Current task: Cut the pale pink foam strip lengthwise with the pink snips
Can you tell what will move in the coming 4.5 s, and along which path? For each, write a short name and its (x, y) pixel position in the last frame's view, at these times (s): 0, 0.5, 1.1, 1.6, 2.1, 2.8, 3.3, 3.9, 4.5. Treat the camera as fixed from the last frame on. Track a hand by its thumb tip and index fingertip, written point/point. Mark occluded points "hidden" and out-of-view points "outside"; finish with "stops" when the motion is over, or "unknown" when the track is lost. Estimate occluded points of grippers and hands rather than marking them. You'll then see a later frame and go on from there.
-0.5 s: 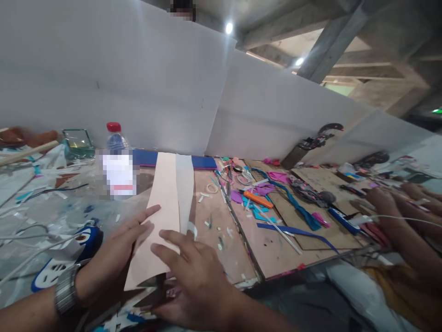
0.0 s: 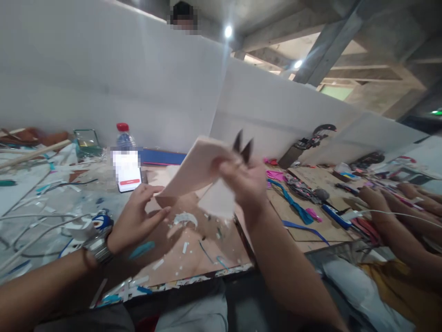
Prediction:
pale pink foam strip: (197, 173) (167, 178) (161, 209) (168, 208) (165, 211) (166, 198) stops
pink snips: (242, 157) (199, 174) (173, 184) (164, 199) (168, 199) (180, 189) (186, 230) (183, 294) (181, 279)
left hand: (169, 207)/(168, 191) (161, 200)/(164, 193) (164, 212)/(156, 185) (163, 215)/(160, 193) (156, 222)/(159, 194) (156, 221)/(152, 194) (161, 223)/(162, 202) (162, 229)/(164, 201) (161, 232)/(163, 209)

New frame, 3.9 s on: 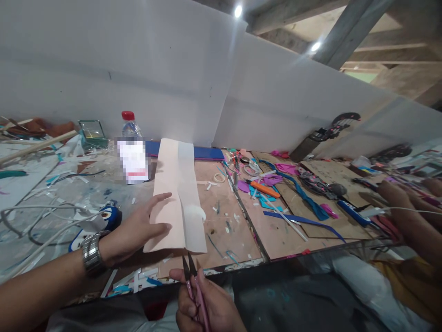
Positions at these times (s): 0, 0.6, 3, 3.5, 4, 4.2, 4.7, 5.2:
pink snips: (196, 290) (193, 276) hidden hidden hidden (210, 287) (188, 321) (182, 309)
right hand: (202, 267)/(171, 274) (199, 250)/(179, 258) unknown

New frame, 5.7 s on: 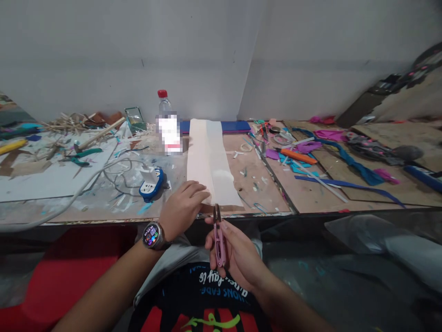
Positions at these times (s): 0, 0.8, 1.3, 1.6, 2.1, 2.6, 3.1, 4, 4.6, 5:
left hand: (201, 201)/(210, 195) (204, 207)/(209, 201) (204, 210)/(213, 203) (204, 209)/(211, 205) (203, 208)/(209, 203) (203, 208)/(211, 204) (202, 207)/(209, 202) (203, 211)/(209, 205) stops
right hand: (219, 220)/(209, 219) (220, 214)/(212, 217) (219, 216)/(210, 217) (217, 217)/(213, 224) (224, 219)/(209, 230) (222, 218)/(209, 228) (223, 220)/(213, 237) (223, 216)/(213, 232) (220, 213)/(211, 228) (219, 212)/(212, 227)

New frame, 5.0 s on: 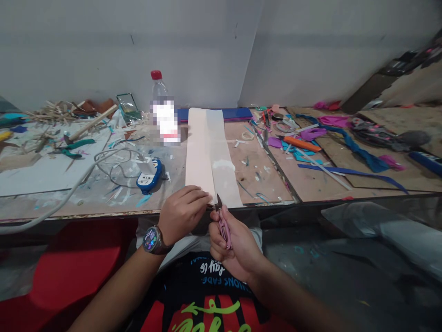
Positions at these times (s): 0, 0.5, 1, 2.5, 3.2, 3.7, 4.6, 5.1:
left hand: (206, 205)/(213, 198) (206, 205)/(214, 198) (206, 205)/(214, 199) (206, 209)/(214, 202) (205, 209)/(214, 203) (202, 204)/(212, 200) (204, 222)/(218, 215) (201, 177)/(203, 167)
right hand: (222, 203)/(214, 218) (222, 204)/(214, 219) (221, 205)/(214, 219) (222, 202)/(214, 219) (222, 202)/(214, 218) (227, 206)/(212, 224) (228, 210)/(218, 230) (226, 204)/(210, 214)

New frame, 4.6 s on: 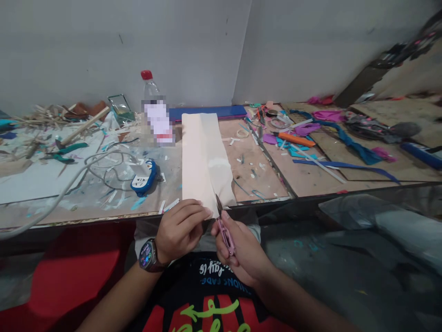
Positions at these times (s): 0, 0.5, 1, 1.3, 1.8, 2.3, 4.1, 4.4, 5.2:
pink snips: (224, 226) (221, 215) (220, 203) (223, 203) (222, 203) (222, 204) (221, 199) stops
left hand: (199, 223)/(212, 215) (195, 176)/(197, 167) unknown
right hand: (222, 209)/(214, 230) (220, 203)/(205, 214) (218, 192)/(205, 203) (223, 191)/(210, 204) (221, 193)/(214, 206) (220, 192)/(214, 206) (220, 189)/(212, 201) (223, 188)/(212, 200) (225, 186)/(215, 204)

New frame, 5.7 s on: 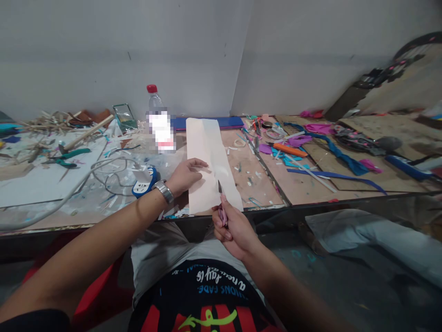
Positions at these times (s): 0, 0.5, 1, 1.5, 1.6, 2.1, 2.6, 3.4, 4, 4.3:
left hand: (200, 178)/(208, 167) (203, 177)/(207, 165) (207, 175)/(206, 167) (205, 176)/(205, 167) (205, 176)/(205, 167) (205, 176)/(205, 167) (204, 173)/(199, 153) (207, 176)/(208, 158) (206, 176)/(207, 159) (205, 178)/(206, 162)
right hand: (222, 194)/(214, 209) (223, 199)/(211, 211) (224, 197)/(216, 212) (224, 198)/(218, 213) (224, 198)/(218, 213) (223, 200)/(218, 214) (225, 201)/(217, 215) (223, 194)/(219, 221) (224, 194)/(223, 219) (225, 193)/(223, 220)

